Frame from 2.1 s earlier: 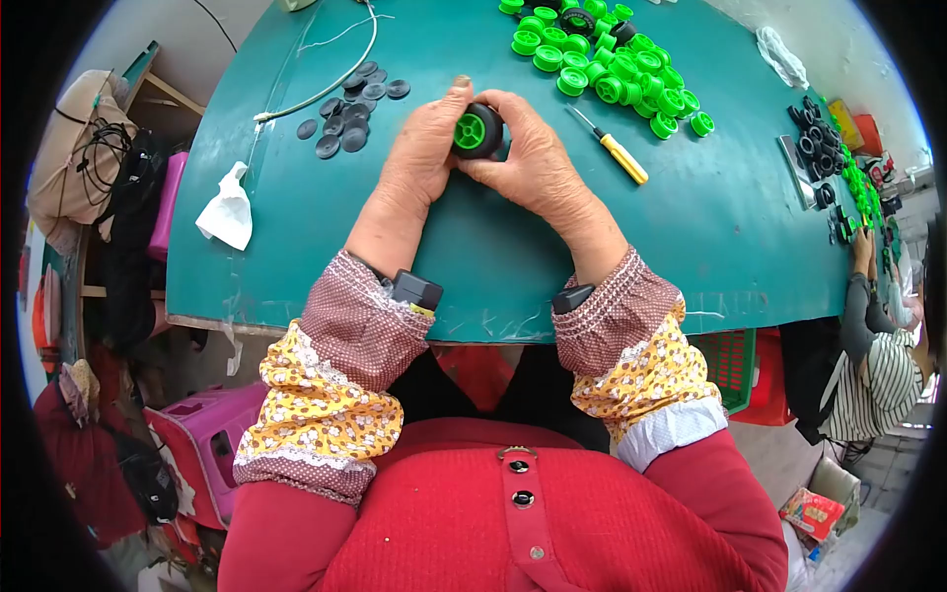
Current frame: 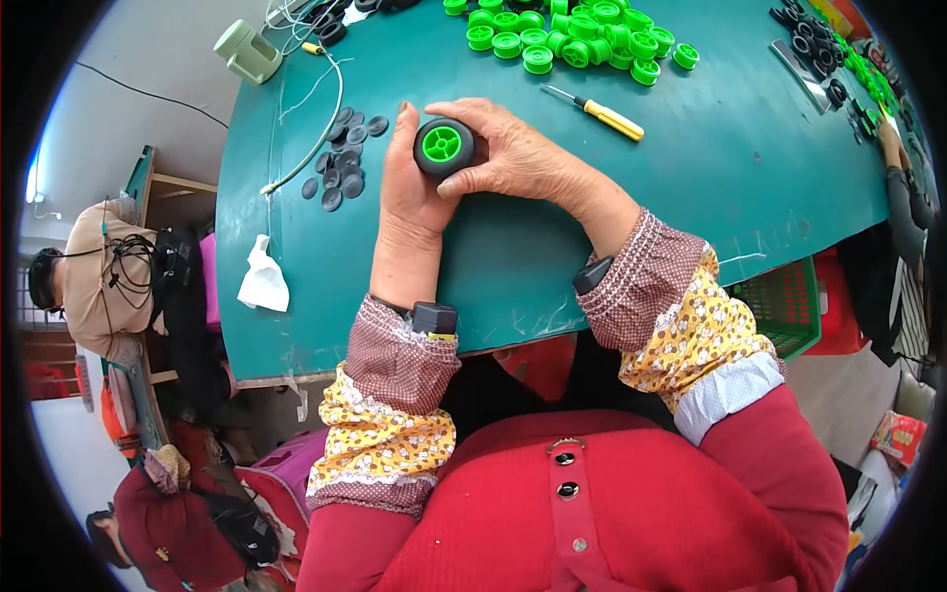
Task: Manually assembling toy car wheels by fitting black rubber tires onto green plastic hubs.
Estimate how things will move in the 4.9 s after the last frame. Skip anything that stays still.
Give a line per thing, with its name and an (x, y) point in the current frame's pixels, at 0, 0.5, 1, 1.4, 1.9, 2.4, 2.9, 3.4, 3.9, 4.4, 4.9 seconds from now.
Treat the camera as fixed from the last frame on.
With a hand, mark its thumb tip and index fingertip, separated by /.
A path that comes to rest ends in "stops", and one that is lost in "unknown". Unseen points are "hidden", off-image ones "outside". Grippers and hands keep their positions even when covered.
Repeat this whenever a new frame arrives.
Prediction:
black toy wheel with green hub: (444, 147) (431, 153) (446, 159) (446, 135) (438, 146) (459, 150) (453, 139) (449, 140) (458, 133) (462, 148) (433, 140)
left hand: (399, 105)/(452, 107) (410, 113)/(440, 115) (390, 114)/(452, 114) (404, 113)/(449, 107) (413, 113)/(443, 117) (415, 105)/(453, 110) (420, 110)/(450, 113) (408, 114)/(438, 120) (440, 120)/(445, 116) (442, 115)/(452, 128) (418, 132)/(417, 136)
right hand: (442, 192)/(431, 113) (443, 189)/(438, 113) (452, 186)/(439, 112) (451, 162)/(451, 105) (452, 181)/(438, 120) (466, 179)/(438, 115) (457, 173)/(455, 118) (453, 169)/(451, 114) (474, 102)/(464, 124) (462, 115)/(463, 142) (439, 130)/(437, 143)

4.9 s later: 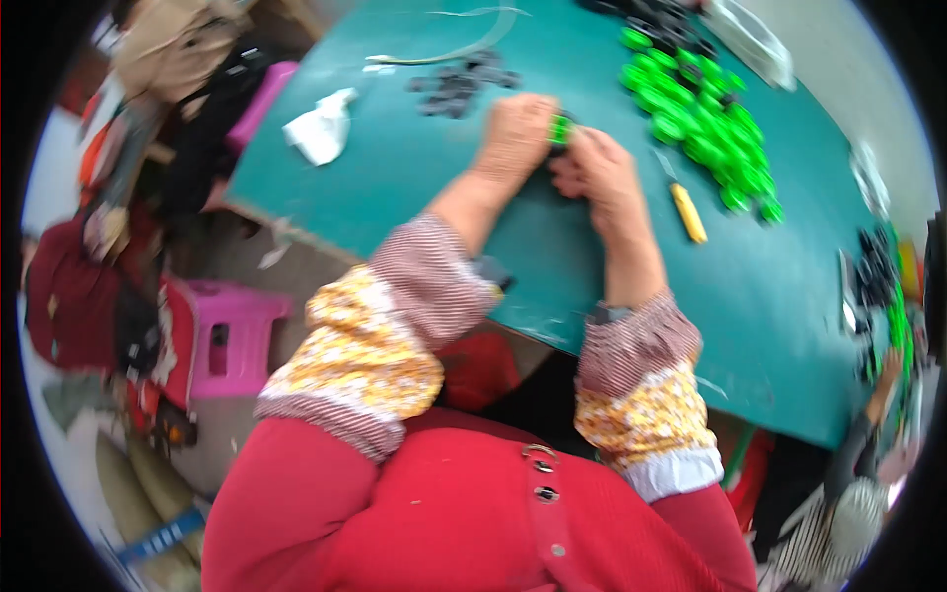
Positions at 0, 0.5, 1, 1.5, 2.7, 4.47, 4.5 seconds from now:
black toy wheel with green hub: (561, 132) (591, 131) (604, 137) (589, 138) (568, 145) hidden hidden
left hand: (554, 117)/(550, 119) (579, 124)/(578, 115) (599, 139)/(598, 120) (582, 142)/(594, 123) (568, 115)/(579, 114) (582, 122)/(583, 131) (585, 124)/(587, 133)
right hand: (575, 129)/(561, 137) (599, 137)/(601, 124) (585, 152)/(612, 125) (564, 153)/(605, 127) (547, 160)/(583, 118) (745, 410)/(780, 395) (750, 385)/(781, 371)

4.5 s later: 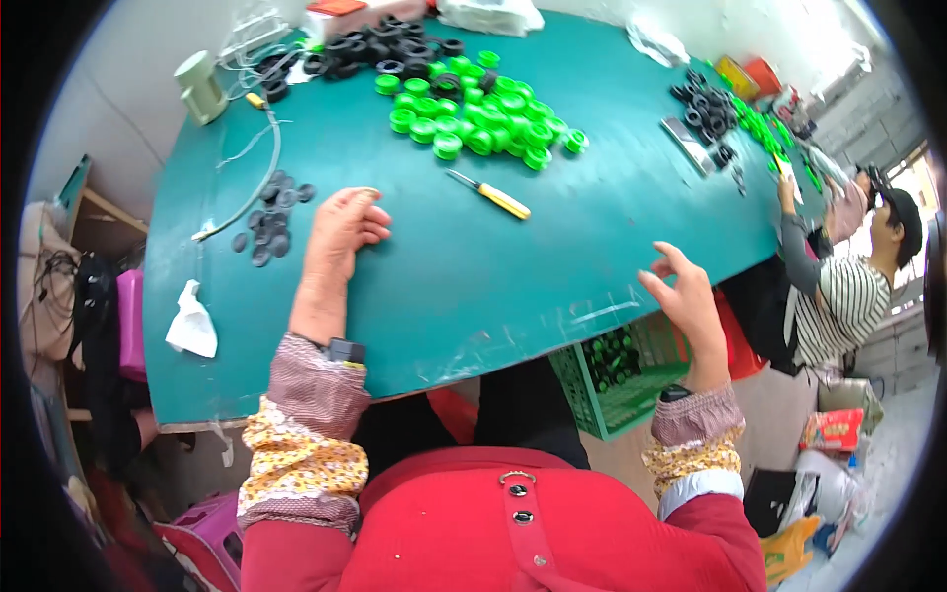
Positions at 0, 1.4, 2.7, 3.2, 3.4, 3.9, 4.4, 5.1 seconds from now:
black rubber tire with white lettering: hidden hidden (331, 148) (399, 235) stops
black rubber tire: hidden (275, 95) (336, 108) (369, 92) (369, 92) hidden hidden hidden
bunch of black rubber tires: (373, 47) (373, 47) (373, 47) (373, 47) (377, 62) (383, 84) (398, 53) (396, 70)
left hand: (371, 191)/(378, 195) (282, 97)/(275, 90) (342, 133)/(341, 116) (343, 41)/(334, 36) (346, 56)/(336, 51) (384, 119)/(385, 81) (348, 72)/(342, 49) (376, 59)/(371, 43)
right hand: (647, 278)/(665, 246) (563, 202)/(576, 175) unknown

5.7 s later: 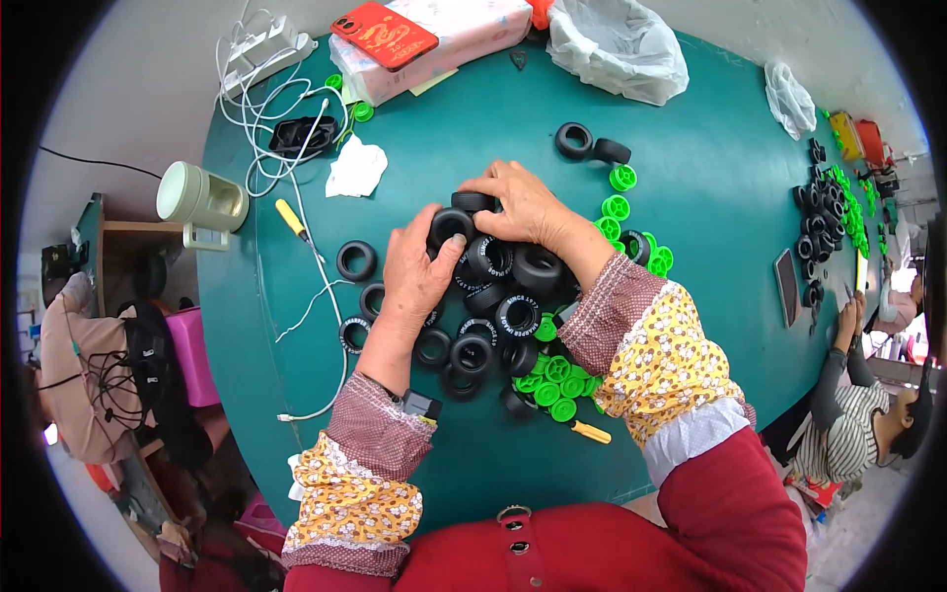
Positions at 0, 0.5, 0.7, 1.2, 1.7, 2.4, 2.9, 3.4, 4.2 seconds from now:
bunch of black rubber tires: (488, 274) (506, 325) (507, 332) (507, 332) (505, 335) (494, 386) stops
black rubber tire: (574, 141) (574, 141) (574, 141) (546, 143) (493, 247) (537, 263) (537, 263) hidden hidden
black rubber tire: (357, 260) (357, 260) (357, 260) (354, 239) (437, 290) hidden hidden hidden hidden
left hand: (461, 241)/(436, 209) (468, 301)/(446, 268) (464, 323)/(436, 280) (370, 242)/(355, 219) (420, 309)/(430, 254) (417, 330)/(401, 291) (367, 348)/(352, 310) (355, 436)/(335, 411) (408, 503)/(389, 497)
right hand: (481, 218)/(465, 191) (489, 276)/(470, 249) (527, 232)/(524, 190) (536, 151)/(553, 123) (488, 263)/(488, 226) (577, 192)/(594, 155) (639, 228)/(665, 180) (700, 425)/(717, 403) (702, 431)/(719, 409)

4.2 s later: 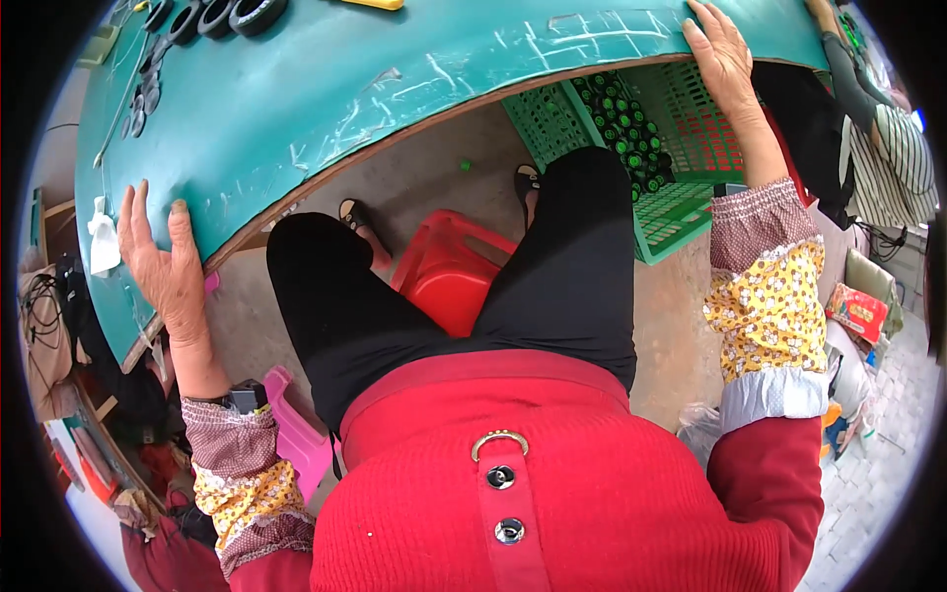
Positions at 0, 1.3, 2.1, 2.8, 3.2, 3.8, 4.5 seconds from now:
green plastic hub: (465, 164) (465, 164) (498, 211) (530, 258) (350, 83) (320, 16) (295, 117)
left hand: (174, 201)/(141, 179) (459, 171)/(452, 164) (480, 216)/(475, 222) (566, 249)/(561, 245) (357, 78)/(372, 61) (222, 31)/(250, 20) (226, 84)/(240, 78)
right hand: (690, 31)/(697, 9) (730, 226)/(752, 222) (685, 256)/(693, 254) (674, 244)/(683, 234) (685, 71)/(688, 60) outside (541, 21)/outside

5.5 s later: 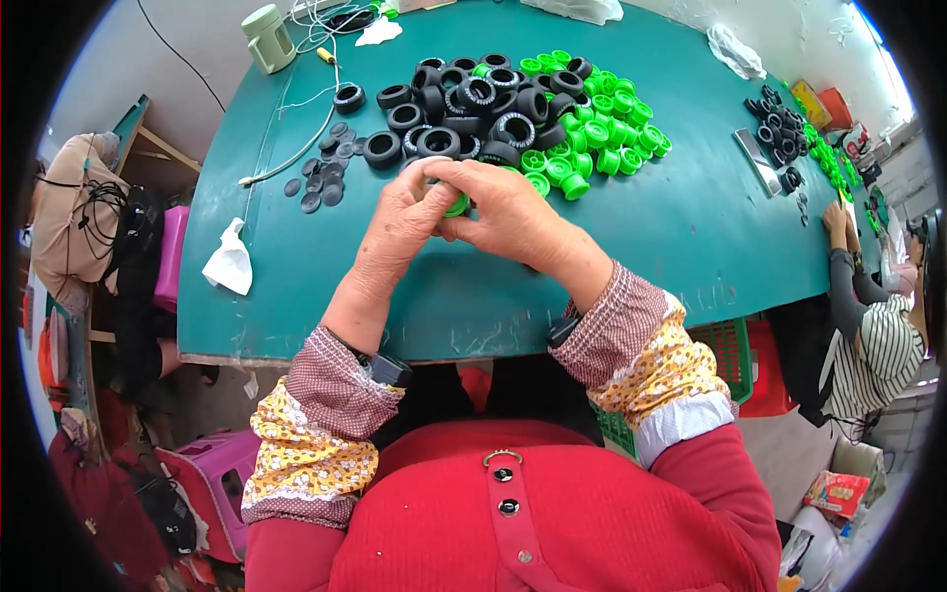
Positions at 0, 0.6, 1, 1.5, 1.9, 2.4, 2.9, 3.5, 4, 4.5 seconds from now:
green plastic hub: (456, 203) (511, 150) (510, 159) (482, 177) (467, 169) (451, 166) (448, 163) (443, 160) (448, 179) (476, 169)
black rubber tire with white lettering: hidden (459, 202) (468, 211) (452, 161) (451, 166) (436, 160) (433, 158) (433, 146) (442, 156) (459, 158)
left hand: (452, 177)/(458, 162) (449, 231)/(456, 188) (460, 227)/(467, 189) (444, 170)/(452, 168) (433, 155)/(458, 139) (468, 166)/(451, 143) (443, 158)/(439, 136) (443, 162)/(436, 133) (449, 166)/(449, 142) (480, 179)/(464, 143)
right hand: (445, 227)/(432, 175) (501, 162)/(498, 150) (506, 160)/(497, 139) (470, 181)/(475, 148) (460, 159)/(454, 133) (462, 151)/(457, 130) (454, 162)/(448, 142) (450, 159)/(445, 129) (452, 149)/(441, 136) (490, 120)/(457, 136)

